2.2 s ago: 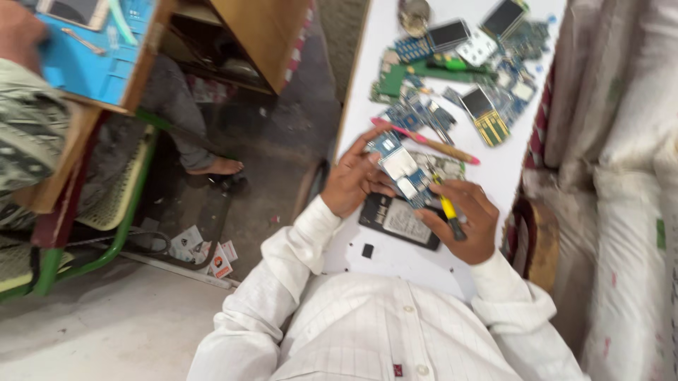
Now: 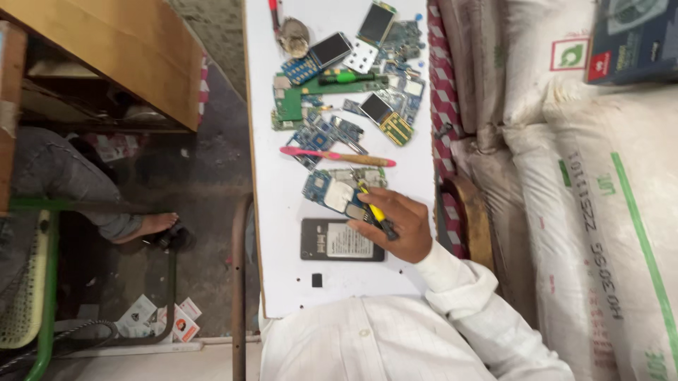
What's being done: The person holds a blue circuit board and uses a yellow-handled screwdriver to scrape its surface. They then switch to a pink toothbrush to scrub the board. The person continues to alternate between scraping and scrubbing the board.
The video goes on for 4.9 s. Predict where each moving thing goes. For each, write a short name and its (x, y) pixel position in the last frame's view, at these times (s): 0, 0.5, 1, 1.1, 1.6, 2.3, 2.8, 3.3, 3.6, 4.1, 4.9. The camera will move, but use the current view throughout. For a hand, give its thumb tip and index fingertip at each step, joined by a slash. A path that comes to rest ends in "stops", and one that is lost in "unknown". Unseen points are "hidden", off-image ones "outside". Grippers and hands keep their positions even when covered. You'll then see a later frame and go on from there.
blue circuit board with silver shields: (338, 197) (347, 221) (350, 236) (358, 236) (353, 237) (337, 236) (315, 241) (310, 244) (312, 247) (314, 249) (319, 252)
yellow-handled screwdriver: (376, 213) (382, 235) (386, 250) (394, 250) (390, 254) (394, 250) (376, 242) (360, 254) (359, 256) (355, 256) (366, 261)
black smartphone with white battery label: (342, 240) (342, 240) (342, 240) (342, 240) (357, 265) (343, 335) stops
right hand: (352, 231)/(363, 201) (360, 246)/(369, 221) (366, 262)/(375, 242) (372, 262)/(381, 243) (372, 266)/(376, 246) (379, 248)/(377, 237) (356, 256)/(353, 248) (341, 276)/(336, 263) (340, 282)/(337, 269) (335, 289)/(336, 273) (343, 288)/(349, 273)

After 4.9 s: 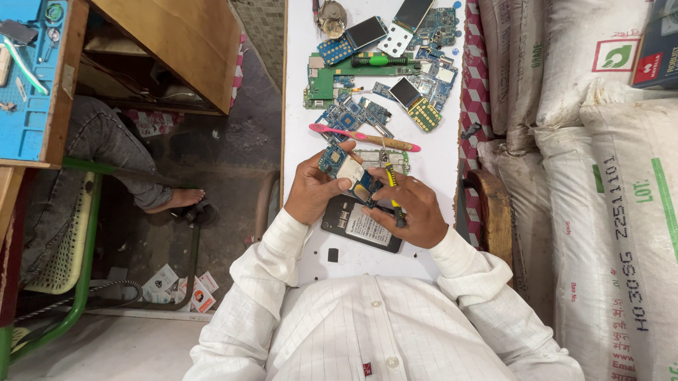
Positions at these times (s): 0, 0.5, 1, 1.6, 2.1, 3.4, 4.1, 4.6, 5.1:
blue circuit board with silver shields: (350, 174) (352, 171) (354, 169) (359, 174) (369, 173) (378, 162) (377, 166) stops
yellow-handled screwdriver: (393, 187) (410, 175) (411, 177) (417, 184) (423, 190) (431, 190) (431, 194) stops
left hand: (351, 182)/(352, 145) (353, 185)/(348, 148) (355, 186)/(349, 146) (361, 194)/(354, 152) (341, 173)/(345, 143) (335, 159)/(342, 141) (342, 160)/(346, 161) (343, 163)/(347, 165) (336, 161)/(345, 159)
right hand: (367, 213)/(376, 195) (376, 200)/(392, 161) (378, 202)/(393, 162) (383, 208)/(399, 171) (387, 206)/(407, 172) (391, 201)/(418, 173) (391, 204)/(417, 177) stops

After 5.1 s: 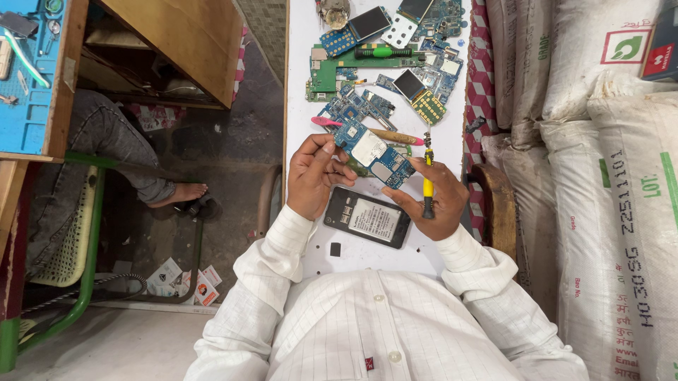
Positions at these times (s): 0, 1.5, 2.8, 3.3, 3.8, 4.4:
left hand: (328, 144)/(337, 143) (332, 147)/(339, 154) (336, 150)/(344, 157) (338, 150)/(344, 155) stops

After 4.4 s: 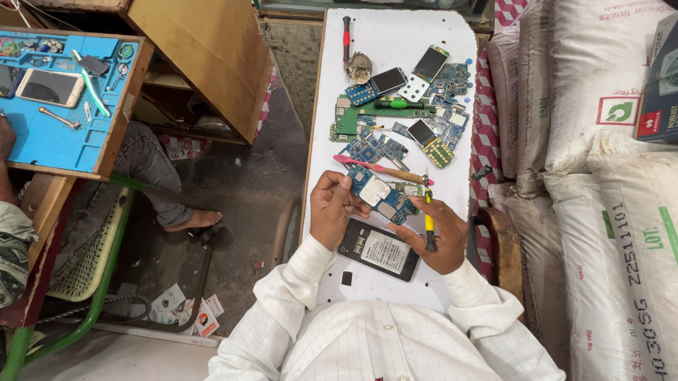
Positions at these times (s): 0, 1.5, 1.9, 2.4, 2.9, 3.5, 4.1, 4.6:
yellow-handled screwdriver: (429, 216) (431, 206) (436, 202) (437, 210) (437, 216) (441, 217) (440, 223) (443, 216)
left hand: (344, 178)/(350, 184) (371, 203)/(365, 160) (364, 195)/(366, 161) (349, 172)/(380, 182) (360, 179)/(387, 194) (364, 181)/(389, 195) (364, 181)/(389, 195) (367, 186)/(392, 196)
right hand: (394, 228)/(414, 199) (399, 225)/(413, 192) (408, 215)/(419, 185) (428, 210)/(428, 187) (426, 215)/(423, 194) (431, 214)/(425, 197) (429, 218)/(423, 202) (433, 211)/(432, 196)

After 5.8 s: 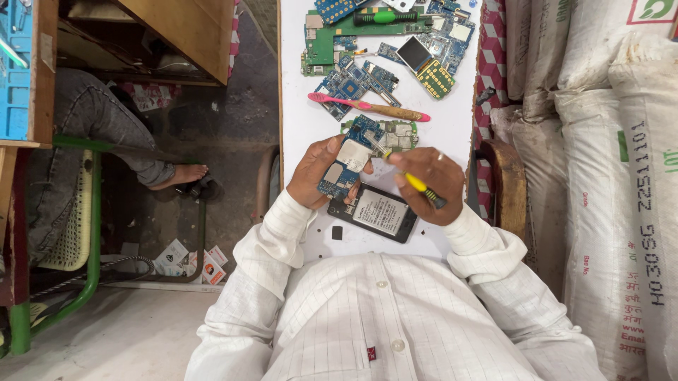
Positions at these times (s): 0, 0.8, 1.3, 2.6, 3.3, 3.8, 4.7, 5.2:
blue circuit board with silver shields: (352, 158) (340, 136) (343, 140) (332, 134) (326, 133) (326, 134) (331, 139) (340, 148)
left hand: (330, 138)/(364, 146) (328, 140)/(349, 113) (335, 149)/(352, 118) (317, 136)/(336, 111) (305, 129)/(334, 108) (307, 132)/(334, 110) (314, 139)/(343, 115) (329, 152)/(351, 123)
right hand: (398, 172)/(397, 155) (399, 177)/(390, 167) (408, 171)/(398, 164) (398, 181)/(388, 172) (400, 178)/(391, 169) (396, 185)/(388, 176) stops

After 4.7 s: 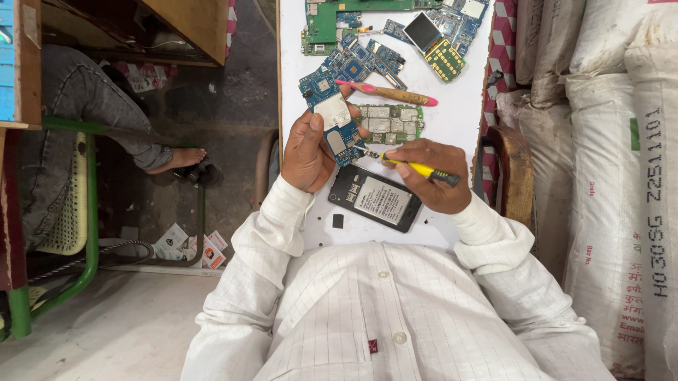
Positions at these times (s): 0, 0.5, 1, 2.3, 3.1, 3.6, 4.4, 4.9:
blue circuit board with silver shields: (333, 116) (343, 127) (343, 128) (340, 135) (353, 151) (340, 127) (353, 132) (357, 139)
yellow-handled screwdriver: (420, 168) (424, 170) (426, 167) (418, 160) (431, 164) (438, 142) (431, 149) (433, 158)
left hand: (314, 116)/(345, 91) (330, 130)/(354, 101) (332, 132)/(356, 105) (314, 116)/(364, 121) (331, 130)/(366, 149) (322, 121)/(355, 101) (340, 118)/(361, 117) (350, 128)/(354, 118)
right hand: (402, 165)/(393, 154) (403, 166)/(394, 157) (408, 162)/(397, 154) (407, 164)/(400, 138) (418, 166)/(406, 148) (426, 140)/(417, 124) (416, 146)/(408, 134) (419, 157)/(410, 139)

